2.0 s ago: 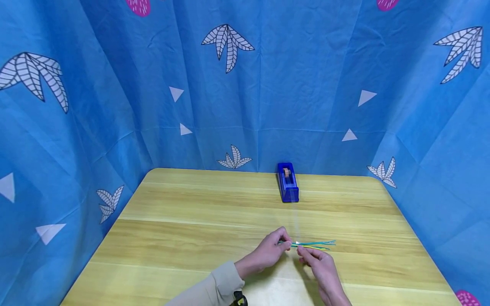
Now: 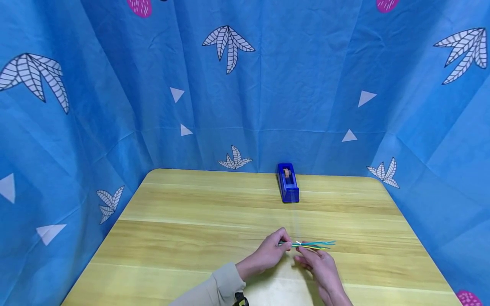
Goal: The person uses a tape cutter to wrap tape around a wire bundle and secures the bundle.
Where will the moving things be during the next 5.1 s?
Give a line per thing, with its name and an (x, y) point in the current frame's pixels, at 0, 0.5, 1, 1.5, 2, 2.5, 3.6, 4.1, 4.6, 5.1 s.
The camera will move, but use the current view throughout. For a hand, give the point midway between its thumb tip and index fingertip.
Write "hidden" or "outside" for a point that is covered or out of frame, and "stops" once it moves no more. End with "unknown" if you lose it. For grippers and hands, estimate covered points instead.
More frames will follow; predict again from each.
right hand: (301, 244) (302, 241) (301, 240) (301, 239) (301, 238) (300, 239) (321, 231) (320, 233) (320, 232) (312, 237)

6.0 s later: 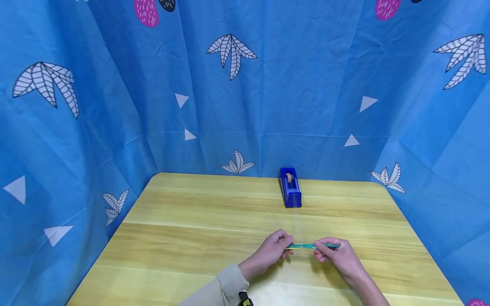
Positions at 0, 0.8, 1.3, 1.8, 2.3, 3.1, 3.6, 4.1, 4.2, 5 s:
right hand: (313, 244) (313, 239) (313, 244) (313, 241) (312, 240) (312, 243) (312, 243) (312, 234) (313, 234) (311, 240)

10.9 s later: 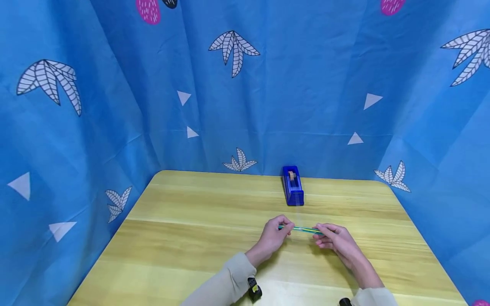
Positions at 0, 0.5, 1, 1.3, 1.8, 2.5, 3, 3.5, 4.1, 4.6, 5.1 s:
right hand: (314, 225) (314, 230) (314, 229) (313, 228) (315, 224) (315, 225) (315, 224) (318, 217) (315, 222) (315, 222) (317, 215)

